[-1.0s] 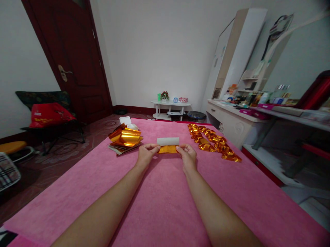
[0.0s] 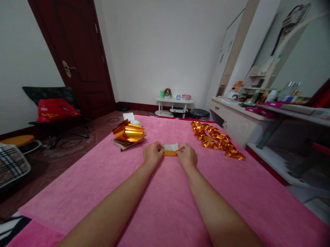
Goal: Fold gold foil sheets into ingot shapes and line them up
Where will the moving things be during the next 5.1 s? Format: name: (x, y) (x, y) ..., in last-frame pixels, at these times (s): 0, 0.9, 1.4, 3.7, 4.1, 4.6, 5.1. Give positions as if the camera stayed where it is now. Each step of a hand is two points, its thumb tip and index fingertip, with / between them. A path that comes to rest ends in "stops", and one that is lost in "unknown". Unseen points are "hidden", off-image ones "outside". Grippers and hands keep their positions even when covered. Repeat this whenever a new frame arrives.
gold foil sheet with white backing: (171, 150) (172, 151) (172, 150) (171, 151) (167, 150) (161, 148) (169, 151)
left hand: (161, 151)/(163, 149) (172, 151)/(166, 151) (167, 153)/(166, 153) (195, 144)/(189, 136) (190, 145)/(185, 138) (184, 147)/(177, 139) (164, 149)/(158, 140)
right hand: (180, 153)/(179, 150) (180, 152)/(178, 152) (169, 151)/(180, 149) (175, 162)/(174, 148) (172, 163)/(172, 150) (172, 163)/(176, 150) (172, 163)/(177, 150)

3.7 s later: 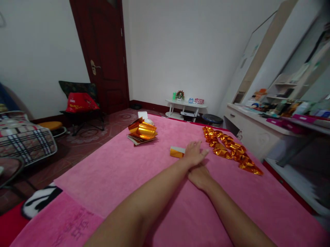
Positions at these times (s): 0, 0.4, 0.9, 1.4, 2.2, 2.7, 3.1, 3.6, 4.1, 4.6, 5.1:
gold foil sheet with white backing: (180, 153) (177, 152) (171, 149) (178, 153) (179, 153) (182, 146) (180, 143) (181, 149) (180, 161) (182, 166) (190, 162)
left hand: (206, 150)/(200, 141) (202, 150)/(196, 142) (194, 151)/(188, 143) (174, 150)/(169, 141) (173, 148)/(169, 139) (174, 143)/(170, 135) (177, 144)/(177, 145) (177, 143)/(175, 146) (184, 150)/(180, 150) (189, 156)/(182, 143) (186, 158)/(186, 145)
right hand: (184, 165)/(184, 150) (181, 165)/(181, 152) (180, 165)/(185, 153) (181, 165)/(186, 154) (186, 154)/(190, 154) (188, 150)/(189, 152) (186, 149)/(188, 147) (183, 153)/(183, 150) (184, 151)/(182, 154) (187, 149)/(187, 154) (179, 150)/(178, 151)

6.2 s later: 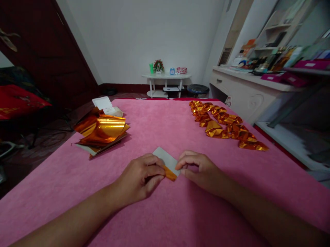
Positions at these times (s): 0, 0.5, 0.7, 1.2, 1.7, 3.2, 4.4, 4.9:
left hand: (162, 176)/(171, 179) (167, 182)/(173, 180) (168, 182)/(174, 181) (166, 176)/(170, 180) (170, 179)/(175, 180) (166, 174)/(162, 181) stops
right hand: (184, 171)/(176, 172) (184, 174)/(178, 175) (185, 175)/(179, 175) (185, 175)/(179, 174) (183, 174)/(177, 174) (181, 174)/(178, 175) (181, 174)/(170, 174) (183, 175)/(175, 182)

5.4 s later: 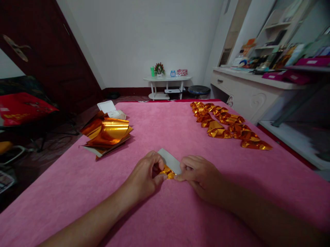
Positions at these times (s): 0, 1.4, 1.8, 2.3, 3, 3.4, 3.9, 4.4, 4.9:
gold foil sheet with white backing: (169, 164) (184, 174) (181, 171) (182, 167) (182, 164) stops
left hand: (165, 174)/(161, 171) (177, 192)/(180, 189) (177, 194)/(182, 184) (177, 190)/(185, 180) (181, 189)/(187, 188) (180, 192)/(188, 182) (184, 193)/(189, 189) (184, 193)/(192, 185) (182, 193)/(193, 183)
right hand: (184, 176)/(176, 182) (194, 163)/(190, 155) (193, 191)/(185, 190) (199, 191)/(183, 171) (190, 177)/(187, 183) (189, 175)/(187, 171) (189, 176)/(188, 172) (190, 175)/(187, 177) (189, 174)/(187, 177)

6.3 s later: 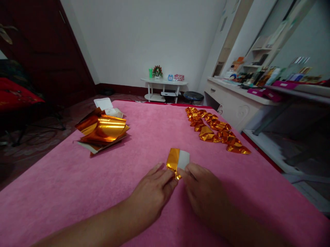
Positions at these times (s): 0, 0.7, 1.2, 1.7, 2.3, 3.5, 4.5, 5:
gold foil sheet with white backing: (177, 162) (177, 162) (176, 162) (174, 161) (180, 168) (188, 178) (171, 176) (169, 173)
left hand: (173, 189)/(182, 182) (167, 186)/(186, 182) (172, 187)/(182, 182) (173, 186)/(180, 186) (172, 186)/(180, 185) (174, 189)/(176, 189) (161, 170)/(163, 176) (160, 172)/(164, 175)
right hand: (186, 180)/(179, 179) (185, 184)/(176, 185) (186, 178)/(176, 172) (178, 177)/(169, 163) (176, 155)/(174, 153) (187, 164)/(187, 164) (174, 169)/(167, 171) (169, 190)/(165, 196)

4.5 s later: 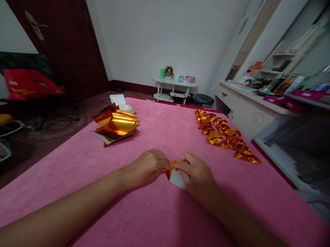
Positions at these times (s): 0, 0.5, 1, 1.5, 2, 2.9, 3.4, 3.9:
gold foil sheet with white backing: (177, 174) (176, 171) (180, 179) (173, 185) (165, 182) (164, 174) stops
right hand: (181, 168)/(173, 170) (175, 187)/(170, 193) (190, 171)/(186, 168) (196, 193)/(183, 193) (181, 187)/(168, 183) (173, 187)/(168, 191) (172, 183)/(170, 185) (175, 182)/(174, 187)

